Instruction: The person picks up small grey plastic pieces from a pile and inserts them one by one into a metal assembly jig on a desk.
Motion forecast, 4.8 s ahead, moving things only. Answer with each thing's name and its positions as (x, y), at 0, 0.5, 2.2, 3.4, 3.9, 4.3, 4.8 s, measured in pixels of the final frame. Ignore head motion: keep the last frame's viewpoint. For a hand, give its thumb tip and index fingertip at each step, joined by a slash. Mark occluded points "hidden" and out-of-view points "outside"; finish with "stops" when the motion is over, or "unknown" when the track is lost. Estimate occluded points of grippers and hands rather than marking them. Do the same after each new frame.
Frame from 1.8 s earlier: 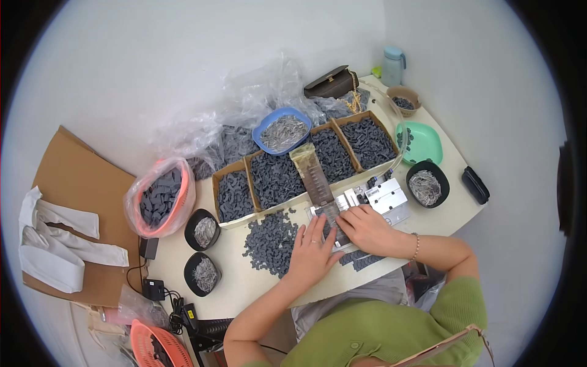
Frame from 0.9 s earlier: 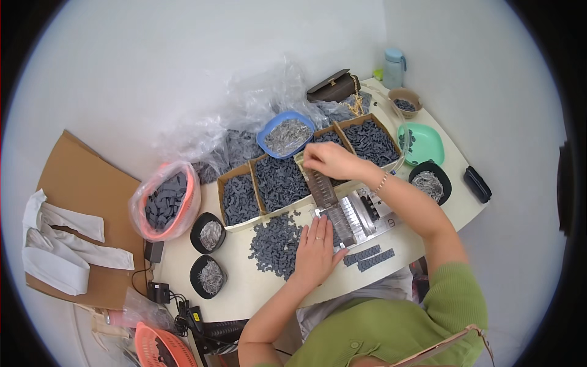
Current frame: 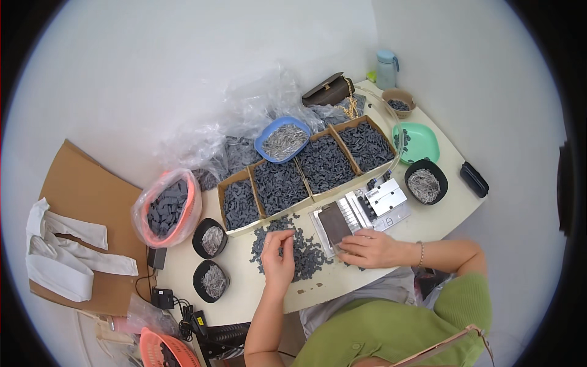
brown hinged jig lid: (334, 224) (334, 223) (312, 180) stops
left hand: (289, 236)/(291, 232) (296, 241)/(300, 237) (219, 203)/(218, 204) (333, 256)/(335, 246) (277, 211)/(281, 207) (279, 200)/(278, 195) (328, 246)/(331, 238)
right hand: (351, 255)/(343, 253) (353, 260)/(344, 256) (359, 204)/(348, 197) (342, 235)/(340, 231) (345, 255)/(338, 248) (338, 180)/(332, 177) (333, 175)/(334, 173)

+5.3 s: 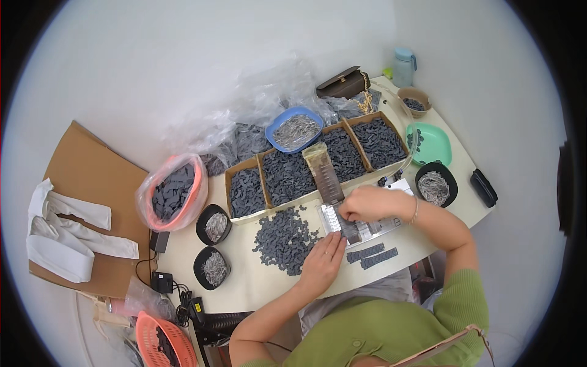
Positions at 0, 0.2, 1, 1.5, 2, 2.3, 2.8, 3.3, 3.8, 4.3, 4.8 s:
left hand: (337, 254)/(342, 239) (320, 242)/(323, 234) (325, 224)/(327, 219) (336, 241)/(340, 229) (299, 238)/(300, 230) (294, 227)/(292, 223) (331, 226)/(336, 217) (323, 239)/(326, 227) (308, 218)/(310, 214) (328, 225)/(332, 213) (322, 238)/(327, 222)
right hand: (351, 218)/(349, 214) (350, 228)/(344, 222) (347, 239)/(341, 232) (355, 225)/(347, 221) (308, 222)/(306, 219) (326, 215)/(327, 211) (350, 229)/(343, 223) (304, 214)/(302, 211) (339, 214)/(337, 210) (360, 204)/(354, 198) (417, 149)/(418, 147)

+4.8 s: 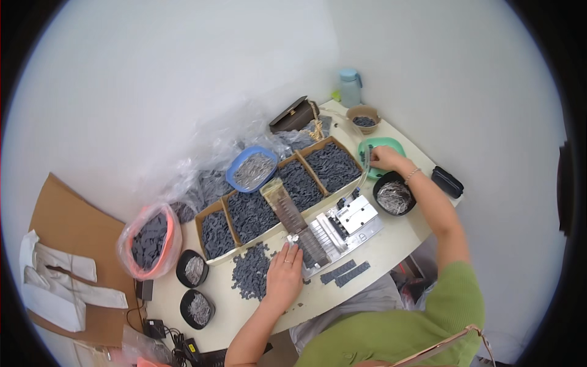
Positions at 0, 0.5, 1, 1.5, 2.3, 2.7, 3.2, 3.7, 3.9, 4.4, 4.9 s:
left hand: (296, 266)/(297, 250) (200, 302)/(195, 298) (195, 307)/(194, 304) (285, 274)/(286, 268) (268, 275)/(263, 260) (199, 272)/(194, 266) (196, 274)/(194, 273) (222, 265)/(221, 267) (293, 260)/(292, 257) (317, 262)/(314, 255) (314, 264)/(301, 244)
right hand: (376, 163)/(376, 161) (317, 229)/(314, 225) (315, 241)/(304, 234) (390, 200)/(388, 196) (366, 212)/(362, 207) (331, 260)/(324, 256) (278, 180)/(273, 177) (261, 180)/(261, 176) (260, 175)/(262, 170) (290, 218)/(292, 216) (320, 243)/(311, 237)

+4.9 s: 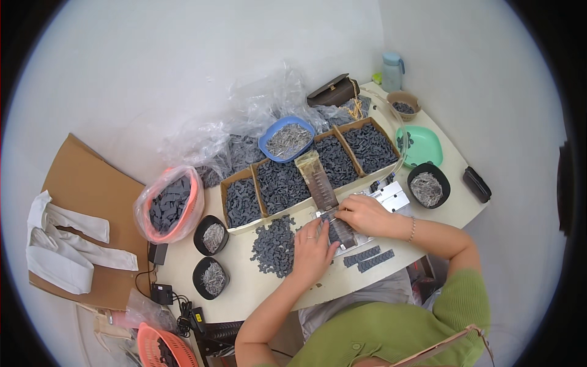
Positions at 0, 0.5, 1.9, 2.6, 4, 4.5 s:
grey assembled link strip: (333, 233) (333, 233) (333, 233) (333, 233) (333, 233) (314, 213)
left hand: (337, 245)/(327, 223) (345, 248)/(334, 221) (347, 245)/(332, 221) (343, 246)/(336, 225) (335, 246)/(333, 237) (304, 217)/(303, 215)
right hand: (346, 224)/(338, 216) (351, 226)/(341, 211) (299, 145)/(297, 141) (334, 198)/(332, 191) (326, 180)/(322, 162) (370, 156)/(366, 154)

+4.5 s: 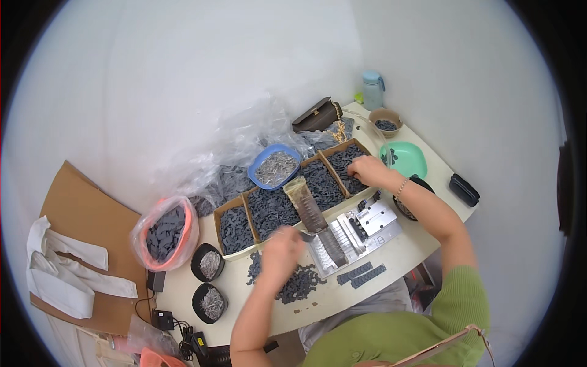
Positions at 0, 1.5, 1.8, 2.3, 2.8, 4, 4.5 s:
left hand: (294, 241)/(293, 239) (329, 268)/(325, 264) (330, 271)/(328, 267) (288, 223)/(285, 221) (299, 238)/(302, 229) (297, 255)/(296, 252) (289, 243)/(287, 240)
right hand: (356, 176)/(352, 174) (344, 248)/(331, 244) (338, 257)/(327, 253) (341, 276)/(327, 271) (325, 190)/(322, 189) (336, 266)/(328, 261) (310, 263)/(307, 259)

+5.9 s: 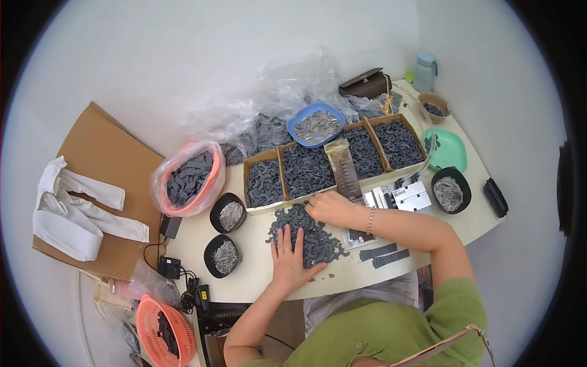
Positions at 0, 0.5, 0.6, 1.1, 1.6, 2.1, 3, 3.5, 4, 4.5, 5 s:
left hand: (324, 267)/(298, 231) (305, 215)/(308, 209) (305, 212)/(309, 207) (336, 217)/(337, 214) (352, 227)/(348, 214) (348, 226)/(347, 212) (236, 238)/(230, 230) (225, 250)/(222, 249) (216, 251)/(213, 251) (327, 237)/(324, 234) (359, 243)/(360, 234)
right hand: (318, 213)/(315, 210) (356, 218)/(355, 212) (358, 225)/(355, 219) (350, 261)/(351, 258) (360, 208)/(357, 201) (373, 198)/(367, 192) (421, 148)/(419, 143) (353, 213)/(351, 209) (426, 147)/(428, 143) (447, 144)/(446, 142) (374, 230)/(370, 224)

